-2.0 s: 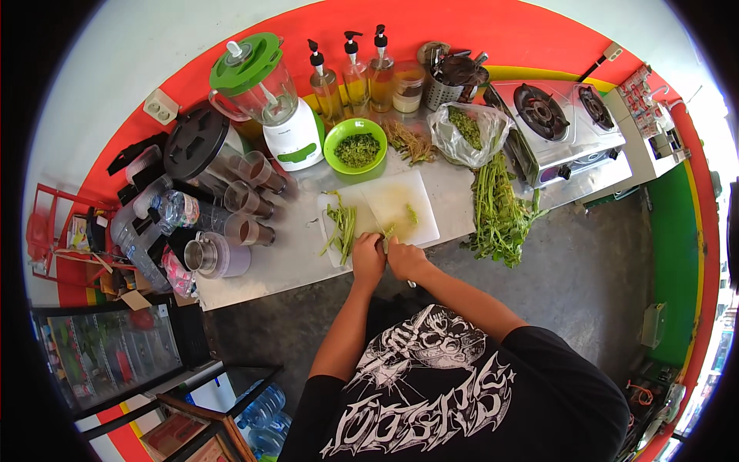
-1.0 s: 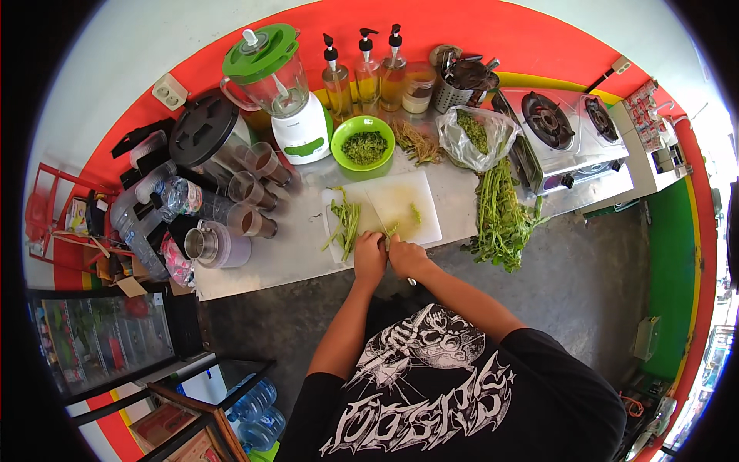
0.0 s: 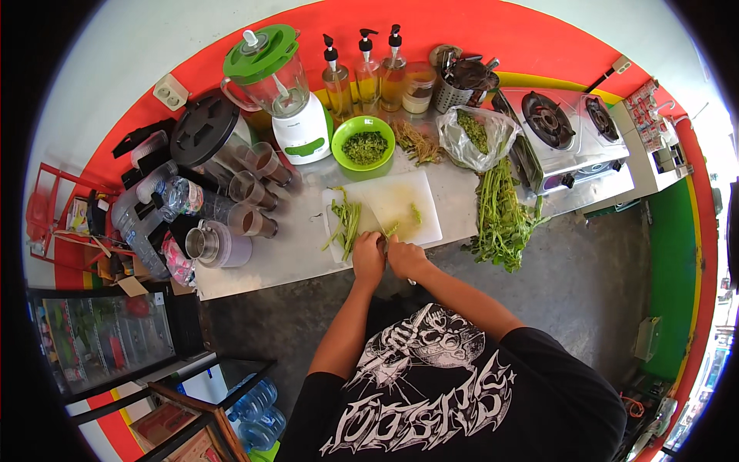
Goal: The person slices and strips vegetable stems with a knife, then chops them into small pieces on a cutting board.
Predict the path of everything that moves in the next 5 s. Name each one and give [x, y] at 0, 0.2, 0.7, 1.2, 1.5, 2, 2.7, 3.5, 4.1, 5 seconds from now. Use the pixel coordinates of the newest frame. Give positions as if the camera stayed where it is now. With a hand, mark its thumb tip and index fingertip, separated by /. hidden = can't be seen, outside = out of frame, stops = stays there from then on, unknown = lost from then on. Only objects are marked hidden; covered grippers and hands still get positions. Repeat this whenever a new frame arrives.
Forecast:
kitchen knife: [383, 231] [382, 231] [404, 221] [397, 225] [394, 226] stops
left hand: [381, 242]/[382, 241] [381, 243]/[381, 241] [382, 242]/[382, 238] [392, 232]/[393, 230] [391, 232]/[393, 229] [391, 232]/[391, 233] [392, 236]/[392, 235] stops
right hand: [395, 259]/[398, 249] [396, 264]/[399, 252] [406, 250]/[415, 244] [404, 254]/[411, 248] [404, 252]/[408, 245] [404, 257]/[408, 248] [404, 259]/[408, 246] [404, 257]/[407, 244] [404, 260]/[406, 246] [406, 257]/[409, 250]

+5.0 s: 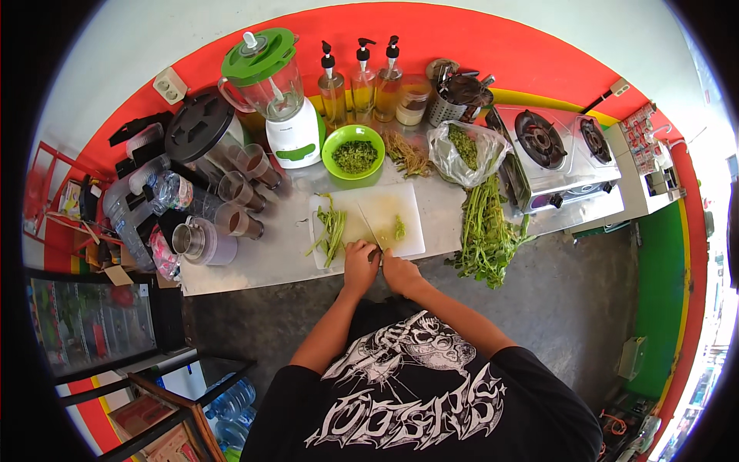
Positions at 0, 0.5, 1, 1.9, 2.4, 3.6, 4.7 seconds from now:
kitchen knife: [376, 240] [377, 239] [395, 230] [397, 234] [394, 237] [387, 239] [385, 238]
left hand: [378, 254]/[377, 249] [373, 251]/[372, 247] [365, 249]/[364, 245] [314, 239]/[313, 238] [361, 238]/[359, 234] [369, 248]/[378, 239] [370, 244]/[376, 239]
right hand: [389, 267]/[392, 260] [385, 265]/[394, 259] [398, 255]/[407, 248] [396, 258]/[406, 255] [399, 261]/[409, 260] [390, 261]/[400, 255] [396, 268]/[399, 254]

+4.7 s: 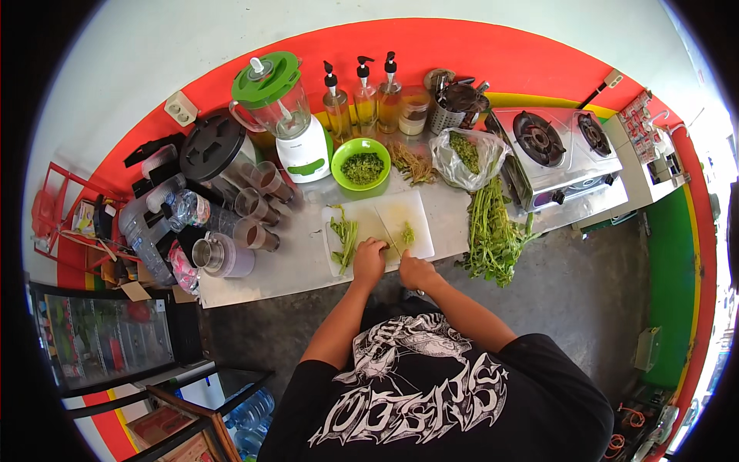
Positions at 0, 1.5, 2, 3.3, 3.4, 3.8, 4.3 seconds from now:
kitchen knife: [395, 244] [389, 248] [386, 244] [383, 246] stops
right hand: [407, 272]/[409, 259] [402, 274]/[403, 258] [402, 273]/[402, 260] [400, 277]/[398, 263] [398, 279]/[397, 265] [397, 278]/[395, 264] [393, 275]/[393, 261]

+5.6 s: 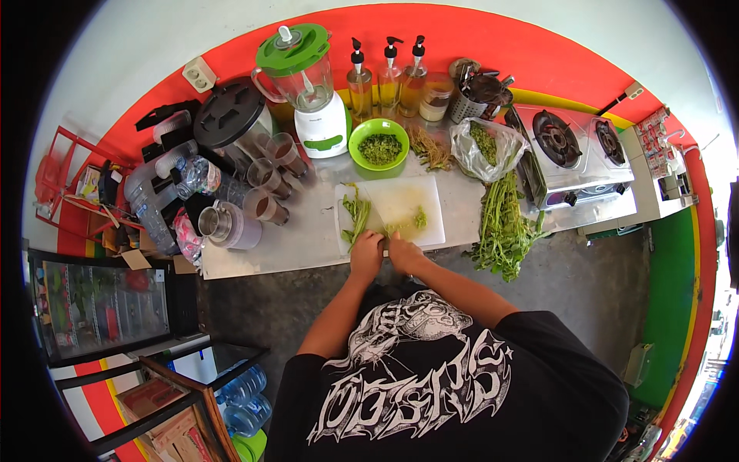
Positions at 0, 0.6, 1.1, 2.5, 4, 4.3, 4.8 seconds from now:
kitchen knife: [387, 232] [386, 236] [394, 224] [403, 230] [399, 231] [398, 228] [398, 236]
left hand: [382, 242]/[383, 240] [382, 245]/[383, 242] [386, 239]/[388, 234] [392, 242]/[399, 239] [391, 241]/[395, 238] stops
right hand: [395, 254]/[398, 241] [395, 259]/[399, 245] [402, 248]/[407, 240] [410, 257]/[416, 243] [407, 255]/[412, 245] [407, 253]/[411, 241] [406, 257]/[411, 247]

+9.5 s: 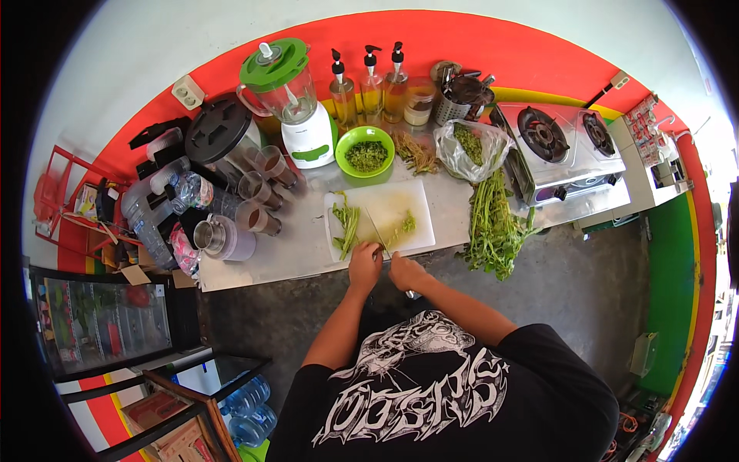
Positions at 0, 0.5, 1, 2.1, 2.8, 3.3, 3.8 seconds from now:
kitchen knife: [385, 247] [383, 245] [380, 236] [379, 246] [404, 226] [401, 227] [403, 235]
left hand: [380, 253]/[380, 249] [380, 253]/[380, 249] [380, 252]/[379, 249] [377, 251]/[374, 250] [376, 247]/[374, 245] [350, 239]/[346, 238] [360, 231]/[357, 230]
right hand: [392, 271]/[399, 262] [388, 270]/[397, 260] [386, 264]/[395, 257] [390, 267]/[395, 258] [407, 247]/[416, 239] [407, 253]/[415, 245] [411, 259]/[418, 251]

